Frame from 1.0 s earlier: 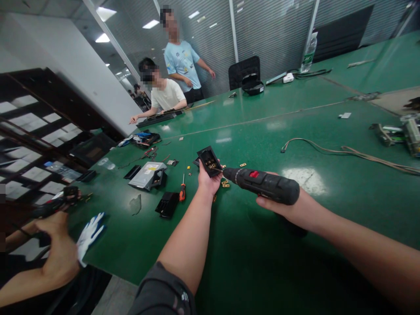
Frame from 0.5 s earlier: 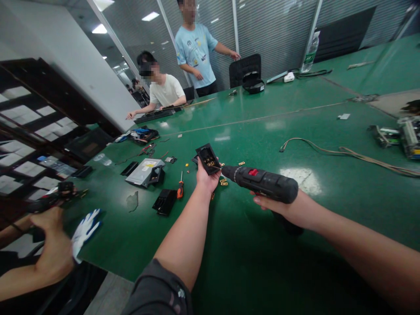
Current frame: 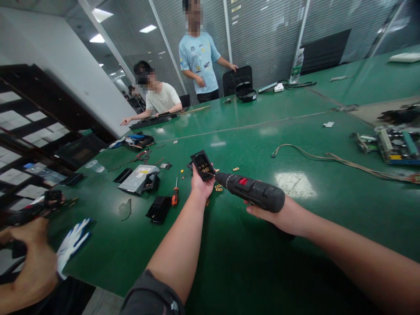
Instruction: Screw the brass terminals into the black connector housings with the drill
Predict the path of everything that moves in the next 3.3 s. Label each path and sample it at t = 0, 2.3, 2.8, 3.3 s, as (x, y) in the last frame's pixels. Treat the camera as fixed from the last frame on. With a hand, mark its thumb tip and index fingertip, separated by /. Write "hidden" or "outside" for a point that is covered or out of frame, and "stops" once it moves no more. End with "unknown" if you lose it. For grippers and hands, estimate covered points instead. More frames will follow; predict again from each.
black and red cordless drill: (256, 193) (271, 178) (265, 184) (277, 179)
black connector housing with brass terminals: (203, 165) (213, 162) stops
left hand: (195, 164)/(207, 161) (217, 165)/(208, 160) (212, 162)/(204, 157) (211, 160)/(212, 163)
right hand: (246, 208)/(239, 192) (255, 190)/(255, 186) (251, 199)/(248, 192) (257, 189)/(257, 182)

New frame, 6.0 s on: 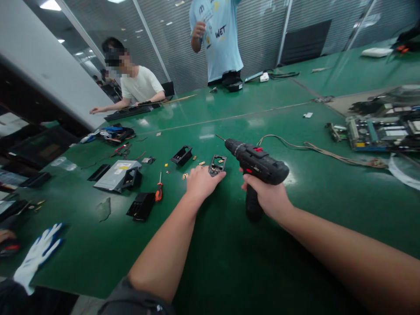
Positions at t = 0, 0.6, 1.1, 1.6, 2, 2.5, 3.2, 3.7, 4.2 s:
black and red cordless drill: (258, 166) (257, 166) (252, 174) (244, 178) (242, 177) stops
black connector housing with brass terminals: (217, 165) (219, 168) (196, 155) (198, 156) (197, 158) stops
left hand: (224, 172)/(212, 172) (217, 177)/(209, 157) (205, 166)/(193, 156) (204, 167)/(194, 155) (203, 167)/(194, 157) (203, 167)/(195, 159) (208, 166)/(196, 158) stops
right hand: (241, 175)/(241, 171) (241, 176)/(241, 171) (234, 186)/(236, 181) (231, 192)/(230, 186) (230, 192)/(230, 187) (229, 193)/(231, 189) (229, 193)/(231, 190) (230, 192)/(233, 189) (229, 192)/(231, 186)

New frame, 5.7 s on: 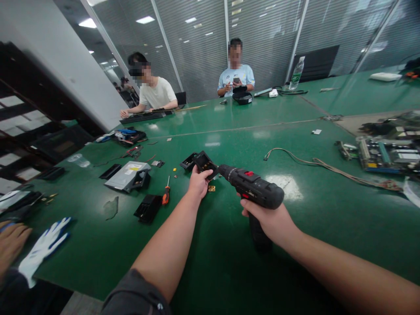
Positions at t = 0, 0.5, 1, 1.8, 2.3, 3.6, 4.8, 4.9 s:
left hand: (213, 171)/(204, 164) (216, 170)/(206, 164) (218, 172)/(207, 164) (216, 171)/(206, 164) (216, 171)/(206, 164) (187, 162)/(202, 157) (194, 165)/(201, 156) (194, 165)/(200, 156)

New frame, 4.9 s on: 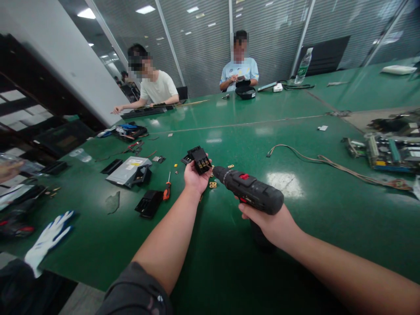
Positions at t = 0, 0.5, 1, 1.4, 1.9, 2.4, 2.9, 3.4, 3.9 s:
black and red cordless drill: (251, 192) (251, 192) (247, 192) (243, 197) (248, 193) (252, 190) (248, 191) (241, 198) (245, 196)
left hand: (194, 161)/(201, 152) (190, 158)/(200, 152) (193, 158)/(204, 156) (194, 158)/(206, 156) (188, 157)/(201, 153) (183, 157)/(201, 153) (189, 157)/(204, 154) (195, 156)/(209, 157) (194, 157)/(208, 156)
right hand: (239, 206)/(236, 198) (238, 206)/(238, 200) (235, 206)/(233, 194) (238, 210)/(234, 183) unknown

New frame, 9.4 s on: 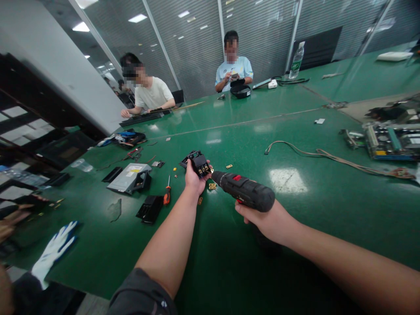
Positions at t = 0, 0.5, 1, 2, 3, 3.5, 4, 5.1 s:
right hand: (235, 207)/(231, 191) (235, 207)/(231, 192) (235, 207)/(232, 192) (235, 207)/(232, 191) (235, 209)/(232, 190) (234, 216)/(229, 184) stops

